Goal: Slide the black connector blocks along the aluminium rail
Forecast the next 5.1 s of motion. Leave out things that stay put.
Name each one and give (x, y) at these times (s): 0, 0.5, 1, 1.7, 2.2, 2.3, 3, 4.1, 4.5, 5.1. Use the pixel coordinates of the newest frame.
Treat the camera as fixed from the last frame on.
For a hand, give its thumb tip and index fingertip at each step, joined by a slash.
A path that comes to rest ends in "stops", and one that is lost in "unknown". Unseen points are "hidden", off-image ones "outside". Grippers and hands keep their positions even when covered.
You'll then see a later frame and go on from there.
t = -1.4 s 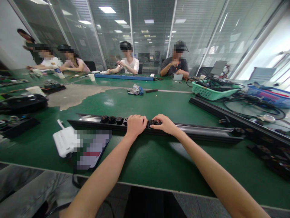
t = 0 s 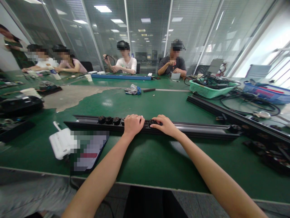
black connector block: (153, 123) (153, 123) (155, 123) (156, 123) (157, 124) (157, 123) (158, 123) (160, 123) stops
right hand: (150, 126)/(152, 124) (151, 126)/(152, 124) (152, 126)/(154, 124) (153, 126)/(154, 124) (155, 126)/(156, 124) (155, 127)/(156, 125) (156, 126)/(156, 123) (158, 126)/(159, 124) stops

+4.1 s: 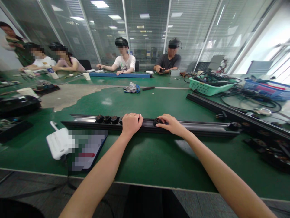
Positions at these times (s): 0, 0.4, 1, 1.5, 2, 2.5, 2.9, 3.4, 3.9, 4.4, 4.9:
black connector block: (159, 122) (159, 122) (160, 122) (161, 122) (161, 122) (162, 122) (162, 122) (163, 122) (163, 122) stops
right hand: (156, 125)/(158, 123) (157, 125)/(158, 123) (158, 125)/(159, 123) (159, 125)/(159, 122) (159, 125)/(160, 123) (160, 125)/(160, 122) (160, 125)/(161, 123) (161, 125)/(161, 122) stops

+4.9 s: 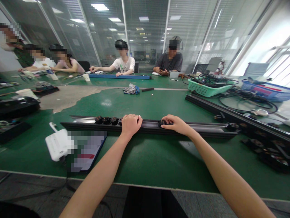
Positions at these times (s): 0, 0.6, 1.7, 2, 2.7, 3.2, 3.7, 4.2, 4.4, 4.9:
black connector block: (164, 124) (165, 123) (167, 123) (168, 123) (168, 123) (169, 123) stops
right hand: (162, 126)/(162, 123) (163, 126)/(163, 123) (165, 126)/(165, 123) (166, 126)/(166, 123) (166, 126)/(166, 123) (167, 127)/(167, 123) (168, 127)/(168, 124) (167, 127)/(167, 123) (168, 126)/(167, 124) (169, 126)/(169, 124)

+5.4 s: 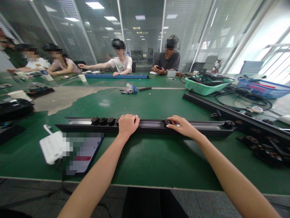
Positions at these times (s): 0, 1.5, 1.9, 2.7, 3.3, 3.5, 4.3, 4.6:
right hand: (167, 126)/(167, 124) (170, 125)/(170, 124) (171, 125)/(170, 123) stops

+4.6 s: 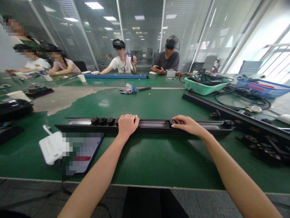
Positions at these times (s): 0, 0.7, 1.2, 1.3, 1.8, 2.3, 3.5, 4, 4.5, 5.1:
black connector block: (174, 123) (175, 123) (176, 123) (176, 123) (177, 123) (177, 123) (180, 123) (180, 123) (183, 123) (184, 123)
right hand: (172, 125)/(172, 123) (174, 126)/(173, 123) (174, 125)/(173, 123) (175, 125)/(174, 123) (175, 126)/(174, 123) (176, 126)/(175, 123) (179, 125)/(178, 122) (180, 125)/(178, 121) (182, 125)/(181, 121) (179, 124)/(181, 123)

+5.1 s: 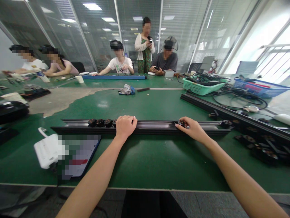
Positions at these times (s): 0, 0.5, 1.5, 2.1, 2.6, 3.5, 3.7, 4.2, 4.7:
black connector block: (182, 124) (183, 124) (185, 124) (186, 124) (188, 124) (190, 124) (190, 124) (192, 124) (194, 124)
right hand: (177, 125)/(179, 124) (178, 125)/(180, 122) (180, 125)/(183, 122) (182, 124)/(184, 122) (184, 124)/(186, 122) (185, 124)/(188, 122) (186, 123)/(189, 122) (186, 123)/(189, 122) (188, 122)/(191, 123)

